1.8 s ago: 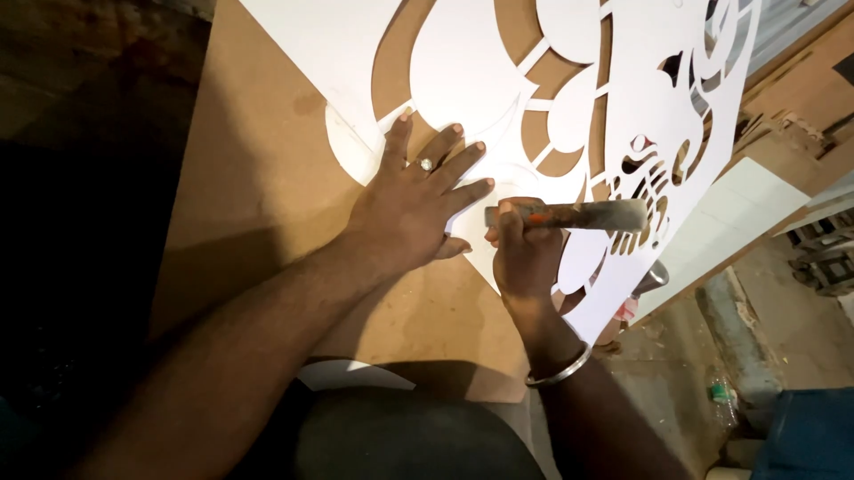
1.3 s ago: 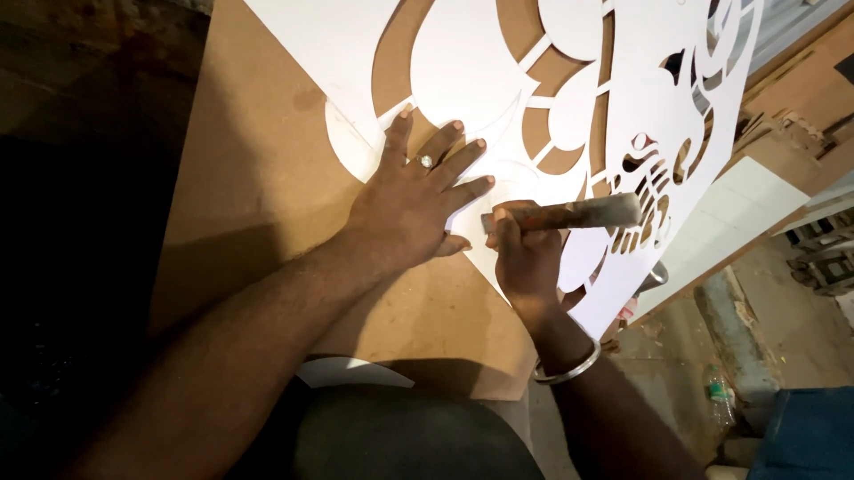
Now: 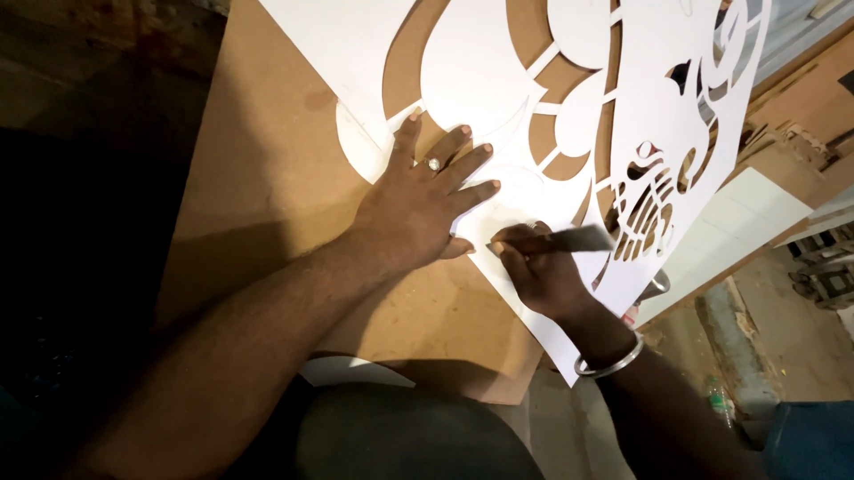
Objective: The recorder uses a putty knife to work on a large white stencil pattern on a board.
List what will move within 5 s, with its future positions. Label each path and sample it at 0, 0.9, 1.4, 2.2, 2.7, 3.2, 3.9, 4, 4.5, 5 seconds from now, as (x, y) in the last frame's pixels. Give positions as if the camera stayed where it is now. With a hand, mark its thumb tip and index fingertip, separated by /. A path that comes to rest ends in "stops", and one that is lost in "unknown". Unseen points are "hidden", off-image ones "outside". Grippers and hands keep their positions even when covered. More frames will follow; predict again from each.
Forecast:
flat metal putty knife: (552, 241) (570, 234) (574, 219) (584, 226) (658, 293) (663, 334) (691, 364) (692, 372) (727, 375) (603, 220)
large white stencil sheet: (547, 116) (549, 105) (552, 107) (554, 109) (555, 108) (559, 97) (540, 109) (537, 114) (532, 104) (527, 103)
left hand: (465, 253)/(491, 182) (467, 246)/(489, 198) (470, 243)/(481, 185) (474, 243)/(483, 183) (471, 241)/(486, 185) (478, 232)/(491, 175) (486, 243)/(498, 186) (486, 243)/(501, 186) (478, 258)/(502, 192) (474, 265)/(499, 194)
right hand: (503, 249)/(499, 243) (510, 238)/(504, 231) (515, 211)/(508, 208) (526, 215)/(520, 217) (614, 266)/(604, 257) (645, 306)/(620, 295) (647, 342)/(639, 333) (643, 355)/(640, 341) (663, 331)/(664, 323) (553, 203)/(536, 200)

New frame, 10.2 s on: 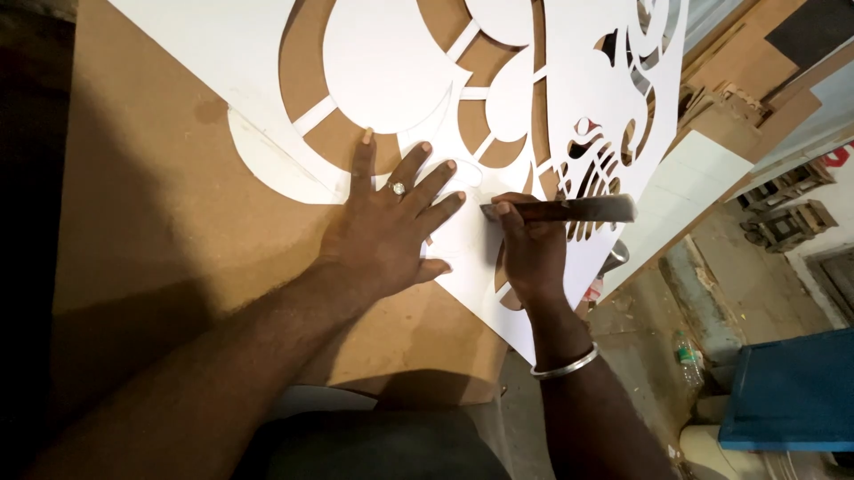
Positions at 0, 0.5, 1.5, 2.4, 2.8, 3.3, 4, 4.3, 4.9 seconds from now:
flat metal putty knife: (558, 211) (557, 210) (547, 190) (551, 196) (552, 201) (552, 209) (550, 224) (545, 230) (556, 233)
right hand: (501, 205)/(496, 203) (500, 205)/(497, 203) (491, 201)/(488, 201) (494, 204)/(492, 208) (494, 208)/(491, 212) (494, 212)/(489, 218) (494, 224)/(482, 244) (491, 230)/(476, 245) (500, 226)/(489, 243)

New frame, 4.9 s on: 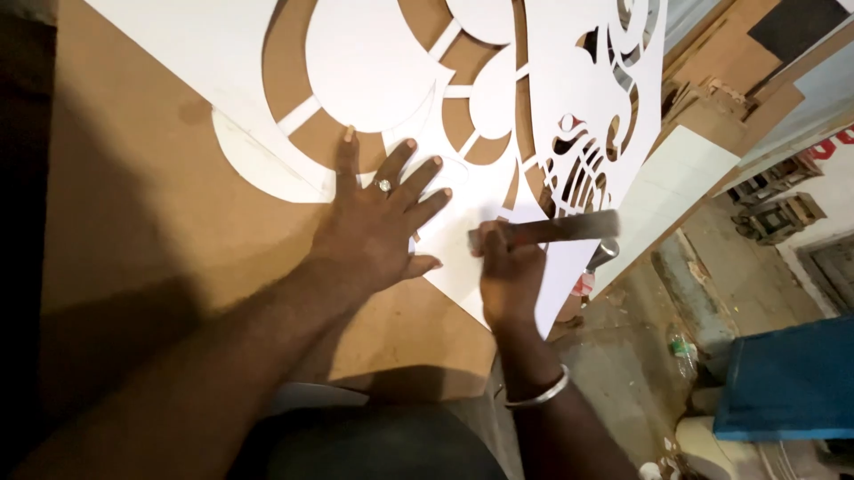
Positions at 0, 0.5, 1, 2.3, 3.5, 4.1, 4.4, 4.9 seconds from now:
flat metal putty knife: (544, 232) (544, 193) (540, 197) (535, 189) (541, 207) (540, 222) (537, 228) (537, 237)
right hand: (489, 226)/(479, 242) (484, 198)/(484, 195) (483, 200)/(483, 197) (480, 203)/(479, 207) (484, 213)/(479, 221) (485, 225)/(476, 236) (483, 230)/(471, 246) (484, 232)/(473, 243)

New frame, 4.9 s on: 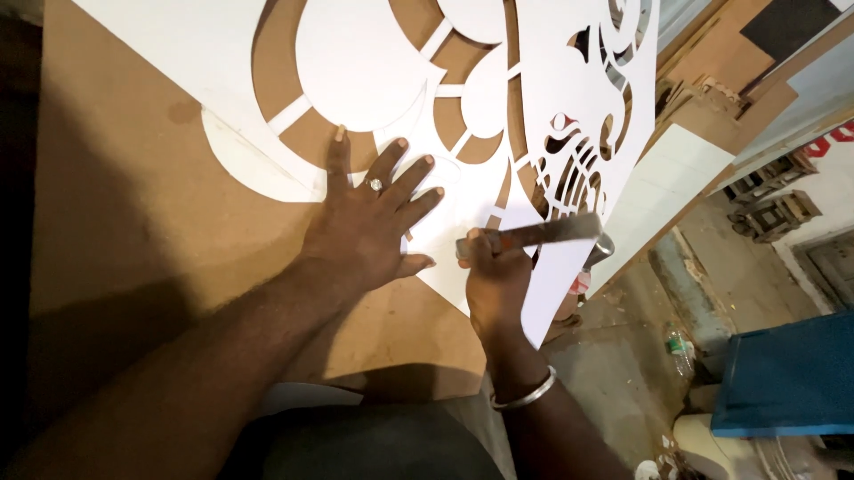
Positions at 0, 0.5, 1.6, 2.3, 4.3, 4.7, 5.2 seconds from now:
flat metal putty knife: (528, 236) (545, 234) (562, 263) (658, 322) (630, 406) (509, 181) (493, 158)
large white stencil sheet: (451, 104) (456, 102) (455, 105) (464, 129) (486, 273) (478, 264) (467, 259)
small curved white paper scrap: hidden (466, 216) (428, 364) (428, 364) hidden hidden hidden
left hand: (428, 265)/(439, 189) (429, 264)/(440, 193) (432, 265)/(443, 194) (429, 270)/(451, 195) (416, 243)/(431, 159) (412, 249)/(401, 177) (411, 245)/(402, 173)
right hand: (475, 233)/(465, 244) (495, 215)/(480, 211) (521, 274)/(491, 287) (641, 302)/(623, 295) (582, 445)/(575, 436) (453, 186)/(445, 188) (441, 165)/(431, 171)

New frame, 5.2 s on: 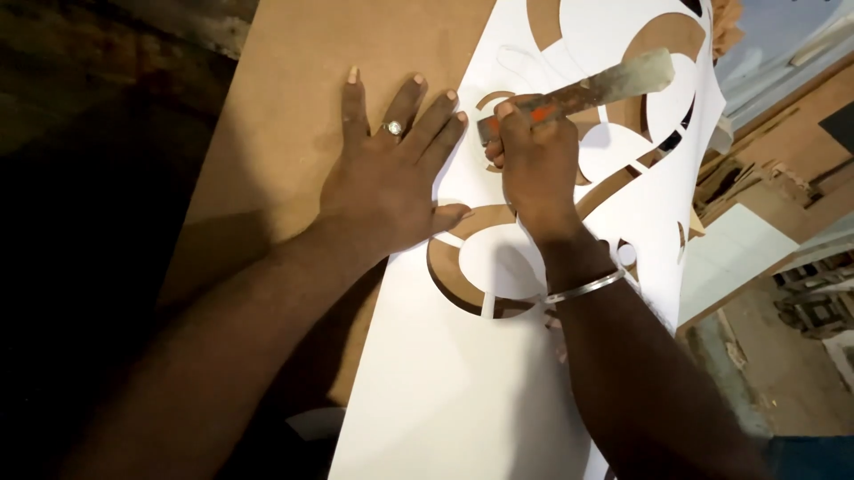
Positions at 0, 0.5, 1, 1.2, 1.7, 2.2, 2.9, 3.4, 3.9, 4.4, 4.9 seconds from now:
flat metal putty knife: (575, 97) (574, 87) (572, 85) (573, 84) (570, 85) (567, 88) (564, 88) (559, 91) (557, 89) (572, 85) (562, 76)
right hand: (506, 106)/(492, 122) (501, 101)/(491, 122) (496, 103)/(486, 129) (499, 104)/(487, 130) (496, 109)/(490, 136) (495, 115)/(488, 137) (495, 125)/(502, 151) (496, 137)/(500, 146) (497, 141)/(502, 153) (498, 95)/(481, 113) (485, 98)/(475, 125)

